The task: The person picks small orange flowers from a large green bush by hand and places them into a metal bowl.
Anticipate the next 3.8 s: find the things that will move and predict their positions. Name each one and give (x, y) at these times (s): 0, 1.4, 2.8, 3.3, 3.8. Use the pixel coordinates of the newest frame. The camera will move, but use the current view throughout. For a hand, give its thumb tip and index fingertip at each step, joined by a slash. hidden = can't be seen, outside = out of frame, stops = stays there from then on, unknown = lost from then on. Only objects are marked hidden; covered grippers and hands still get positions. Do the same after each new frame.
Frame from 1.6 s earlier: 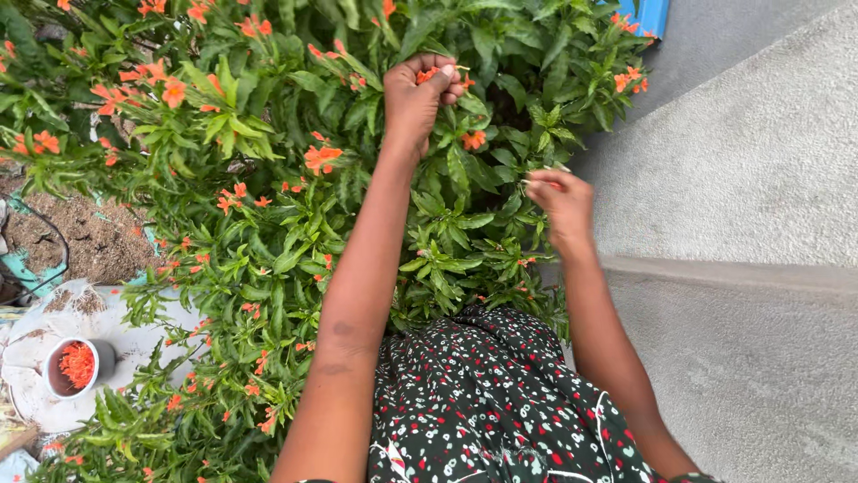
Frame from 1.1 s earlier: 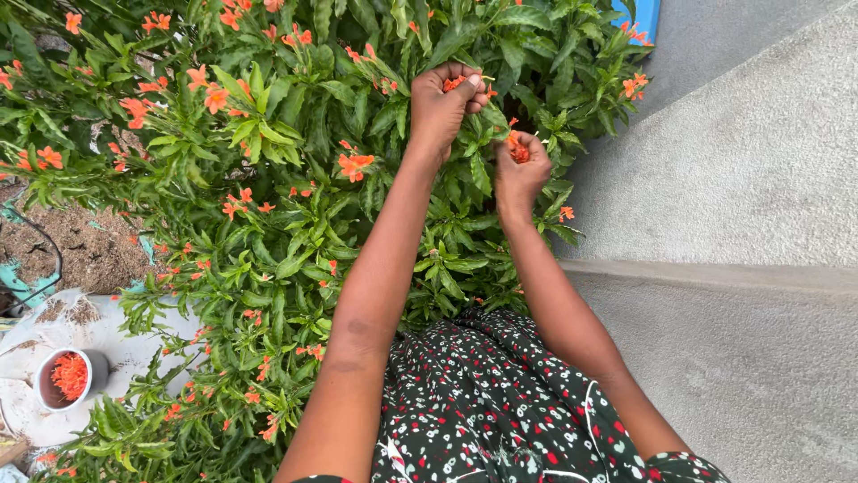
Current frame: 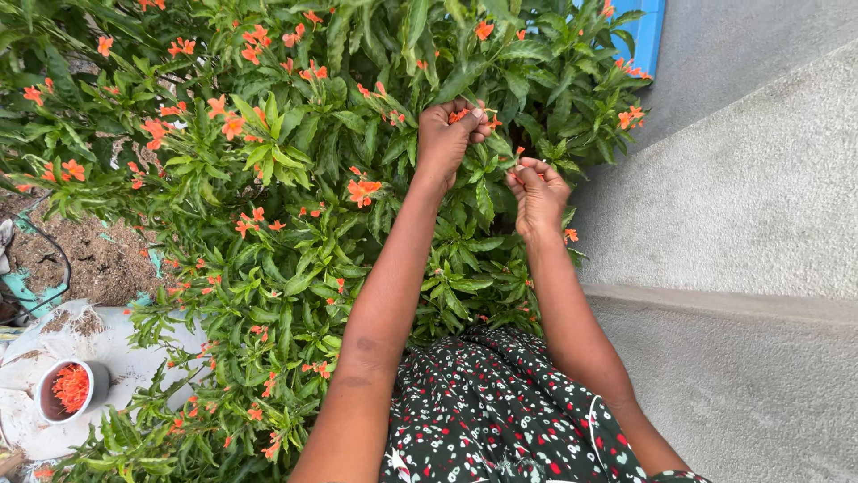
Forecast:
bunch of small orange flowers: (463, 115) (201, 129) outside (280, 12) outside
bunch of small orange flowers: (520, 164) outside hidden hidden hidden
left hand: (478, 110)/(483, 110) (210, 116)/(217, 101) outside (291, 9)/(288, 3) outside
right hand: (520, 166)/(525, 160) outside outside outside outside

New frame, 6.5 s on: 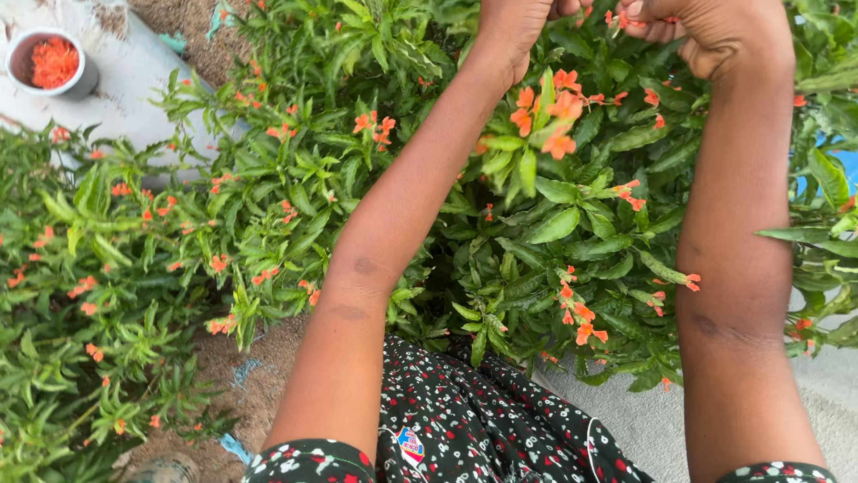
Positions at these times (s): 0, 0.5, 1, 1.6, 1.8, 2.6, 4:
bunch of small orange flowers: hidden hidden (137, 363) (153, 374) (155, 362) (61, 329) outside
bunch of small orange flowers: (650, 19) (580, 77) (343, 279) (264, 307) (258, 304) (179, 247) (44, 45)
left hand: outside (381, 90)/(391, 106) (125, 354)/(120, 350) (142, 369)/(138, 360) (146, 359)/(146, 348) (48, 324)/(42, 316) outside
right hand: (639, 15)/(640, 3) (608, 71)/(619, 74) (344, 278)/(339, 267) (260, 300)/(254, 290) (257, 297)/(254, 286) (171, 239)/(168, 227) (38, 37)/(34, 29)

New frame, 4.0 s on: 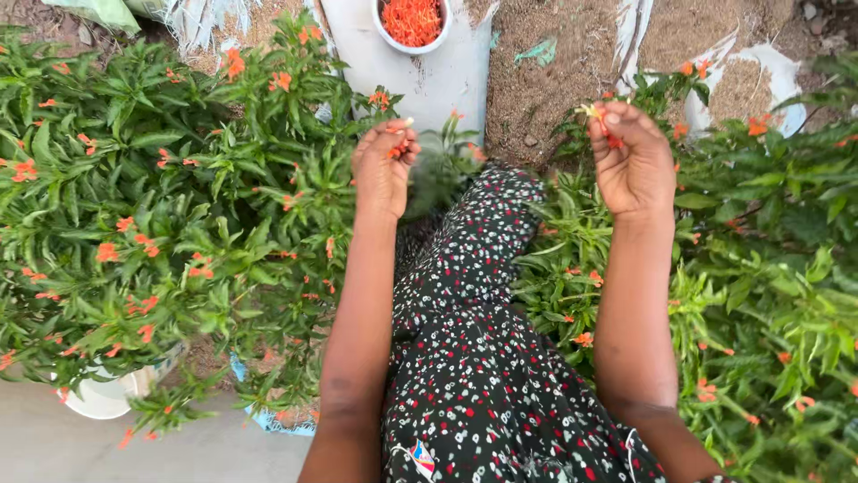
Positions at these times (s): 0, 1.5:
metal bowl: (412, 19) (443, 8)
left hand: (399, 132)/(400, 126) (431, 41)/(425, 50)
right hand: (613, 120)/(614, 108) (539, 43)/(537, 47)

